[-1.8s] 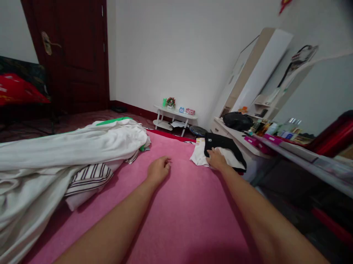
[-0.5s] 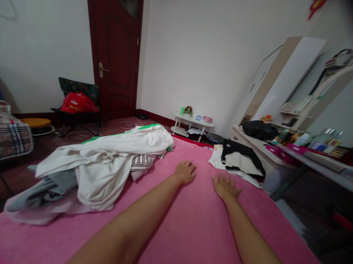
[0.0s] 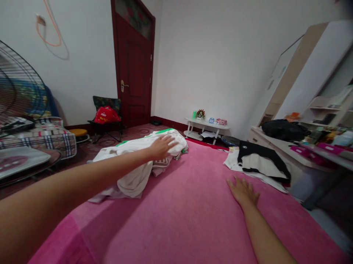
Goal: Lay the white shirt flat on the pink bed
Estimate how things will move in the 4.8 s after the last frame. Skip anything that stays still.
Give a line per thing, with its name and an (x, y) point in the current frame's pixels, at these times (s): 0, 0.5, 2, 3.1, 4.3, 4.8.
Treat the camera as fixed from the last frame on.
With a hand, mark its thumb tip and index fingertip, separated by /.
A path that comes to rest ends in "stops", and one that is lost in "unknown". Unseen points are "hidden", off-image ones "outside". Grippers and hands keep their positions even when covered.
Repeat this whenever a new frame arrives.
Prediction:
white sleeveless shirt: (145, 144) (151, 143) (218, 189) (219, 188) (210, 178) (223, 182)
left hand: (169, 154)/(178, 143) (147, 141)/(144, 142) (200, 177)/(204, 173) (196, 176)/(202, 178) (186, 158)/(187, 157) (183, 147)/(184, 146)
right hand: (229, 179)/(236, 176) (231, 180)/(236, 177) (261, 178)/(259, 178) (252, 172)/(257, 168) (224, 176)/(226, 173) (334, 173)/(341, 165)

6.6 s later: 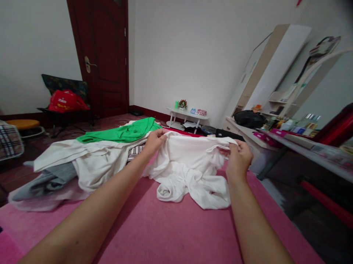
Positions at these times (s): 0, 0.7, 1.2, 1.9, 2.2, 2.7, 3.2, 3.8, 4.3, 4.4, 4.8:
white sleeveless shirt: (190, 167) (194, 179) (191, 167) (192, 164) (189, 164) (189, 168) (189, 168) (186, 174) (191, 179) (191, 179) (192, 175)
left hand: (166, 138)/(168, 138) (172, 161)/(174, 161) (170, 143)/(168, 130) (181, 187)/(179, 181) (178, 185)/(178, 181) (163, 196)/(156, 194) unknown
right hand: (231, 144)/(231, 141) (226, 152)/(223, 149) (224, 150)/(240, 139) (202, 167)/(204, 172) (201, 170)/(202, 174) (215, 196)/(222, 202) (243, 200)/(240, 187) (244, 241)/(240, 253) (226, 186)/(227, 184) (220, 178)/(224, 176) (234, 180)/(240, 188)

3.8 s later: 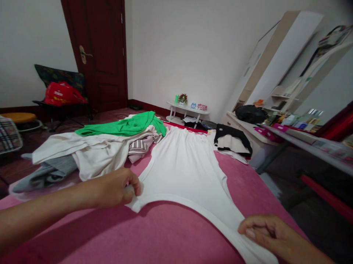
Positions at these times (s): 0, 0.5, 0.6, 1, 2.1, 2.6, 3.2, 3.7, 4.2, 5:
white sleeveless shirt: (188, 167) (193, 172) (193, 172) (193, 168) (186, 170) (186, 174) (194, 146) (191, 148) (193, 147) (190, 158)
left hand: (129, 197)/(137, 197) (181, 174)/(179, 164) (187, 166)/(188, 154) (182, 156)/(178, 148) (148, 165)/(163, 168) (140, 194)/(159, 204) (164, 130)/(163, 130) (164, 153)/(158, 153) (161, 136)/(160, 138) (153, 165)/(156, 163)
right hand: (245, 231)/(240, 241) (227, 179)/(228, 178) (220, 171)/(224, 170) (234, 173)/(239, 181) (228, 190)/(216, 181) (236, 218)/(235, 222) (233, 150)/(232, 152) (220, 174)/(220, 171) (232, 162)/(233, 161) (228, 178)/(231, 179)

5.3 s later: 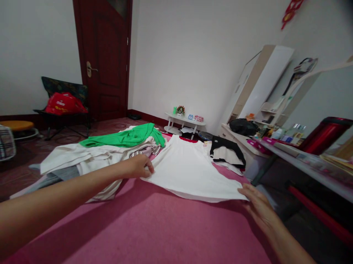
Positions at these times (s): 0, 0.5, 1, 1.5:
white sleeveless shirt: (188, 169) (186, 183) (187, 190) (190, 184)
left hand: (147, 174)/(152, 173) (124, 201)/(137, 203) (165, 187)/(165, 182) (190, 173)/(187, 164)
right hand: (237, 189)/(240, 187) (257, 238)/(246, 226) (245, 240)/(244, 230) (215, 167)/(221, 167)

